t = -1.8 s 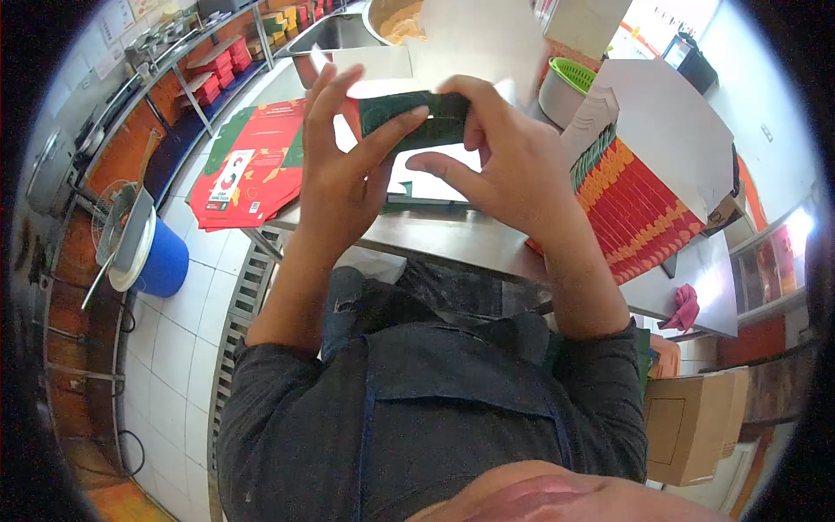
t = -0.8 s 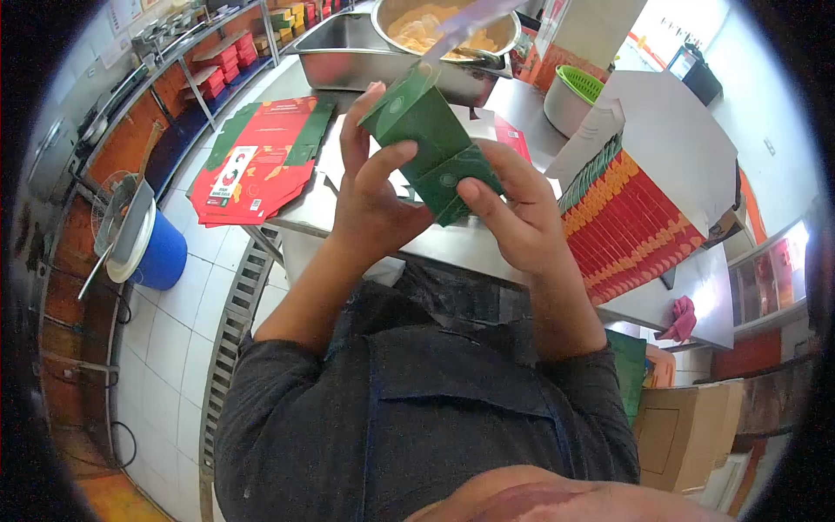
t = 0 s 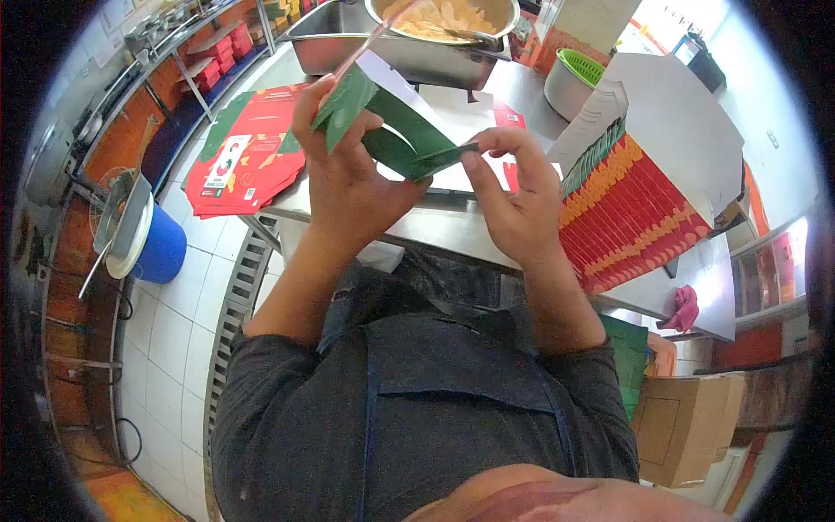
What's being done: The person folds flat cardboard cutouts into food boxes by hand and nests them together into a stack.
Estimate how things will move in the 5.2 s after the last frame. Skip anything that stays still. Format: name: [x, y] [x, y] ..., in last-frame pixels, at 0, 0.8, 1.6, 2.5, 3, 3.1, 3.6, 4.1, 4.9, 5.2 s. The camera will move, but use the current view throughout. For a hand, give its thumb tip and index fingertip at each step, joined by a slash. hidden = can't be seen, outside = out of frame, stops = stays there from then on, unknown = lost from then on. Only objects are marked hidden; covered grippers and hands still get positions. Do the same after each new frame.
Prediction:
red and green cardboard food box: [391, 117] [408, 93] [388, 100] [396, 97] [446, 101] [442, 99] [445, 179] [452, 209] [484, 154] [513, 132]
left hand: [422, 160]/[381, 115] [440, 157]/[411, 115] [435, 153]/[381, 119] [432, 154]/[401, 123] [436, 169]/[439, 111] [437, 175]/[441, 118] [413, 238]/[447, 201] [410, 252]/[469, 188] [431, 211]/[476, 191] [449, 193]/[491, 173]
right hand: [465, 160]/[474, 146] [445, 161]/[445, 152] [455, 164]/[476, 151] [443, 166]/[459, 152] [432, 164]/[433, 145] [438, 163]/[439, 138] [476, 156]/[471, 157] [507, 184]/[517, 179] [483, 165]/[473, 147] [478, 178]/[474, 139]

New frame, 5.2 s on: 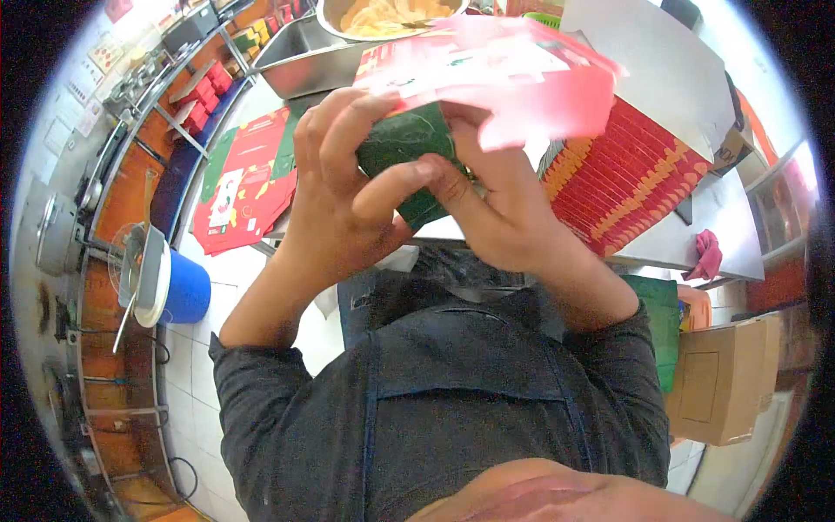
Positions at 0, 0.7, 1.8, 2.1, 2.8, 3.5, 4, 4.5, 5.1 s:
red and green cardboard food box: [450, 111] [753, 91] [644, 71] [641, 80] [621, 88] [615, 75] [609, 66] [598, 73] [606, 87]
stack of nested red food boxes: [626, 170] [626, 170] [584, 211] [589, 201] [604, 225] [595, 198] [608, 194] [596, 193] [598, 199]
left hand: [413, 186]/[430, 159] [579, 97]/outside [659, 175]/[643, 158] [636, 164]/[631, 147] [638, 188]/[648, 167] [620, 141]/[628, 132] [588, 150]/[596, 122] [576, 133]/[575, 126] [581, 140]/[591, 137]

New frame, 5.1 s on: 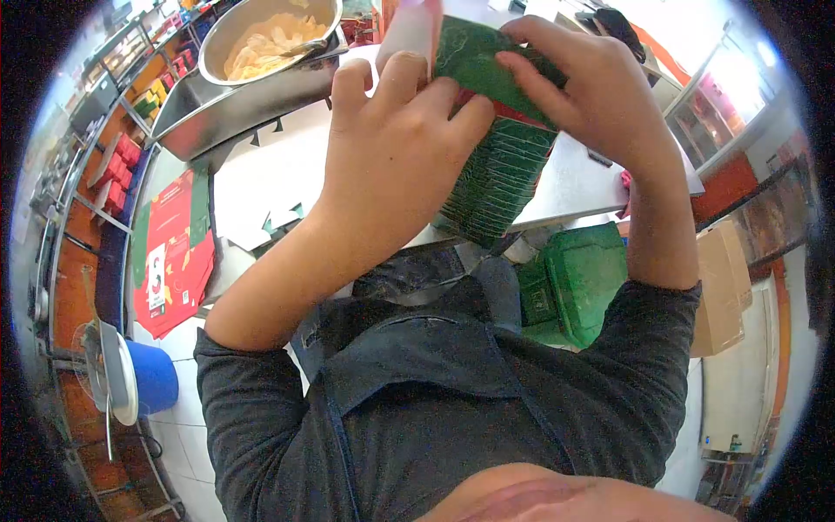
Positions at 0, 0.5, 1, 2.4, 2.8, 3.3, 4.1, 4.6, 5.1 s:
red and green cardboard food box: [470, 63] [465, 66] [472, 74] [503, 53] [509, 50] [521, 48] [495, 54] [510, 53] [509, 39]
stack of nested red food boxes: [493, 176] [490, 174] [495, 179] [501, 171] [498, 165] [506, 156] [513, 169] [507, 159] [516, 176]
left hand: [456, 125]/[465, 118] [444, 119]/[449, 115] [447, 124]/[448, 125] [402, 47]/[421, 29] [403, 43]/[433, 36] [425, 43]/[429, 48] [450, 87]/[445, 76] [476, 113]/[414, 48] [486, 161]/[418, 81]
right hand: [509, 62]/[512, 40] [512, 77]/[511, 62] [514, 85]/[521, 62] [586, 44]/[574, 34] [592, 60]/[575, 52] [596, 77]/[585, 79] [544, 74]/[550, 95] [570, 100]/[587, 60] [476, 123]/[486, 96]

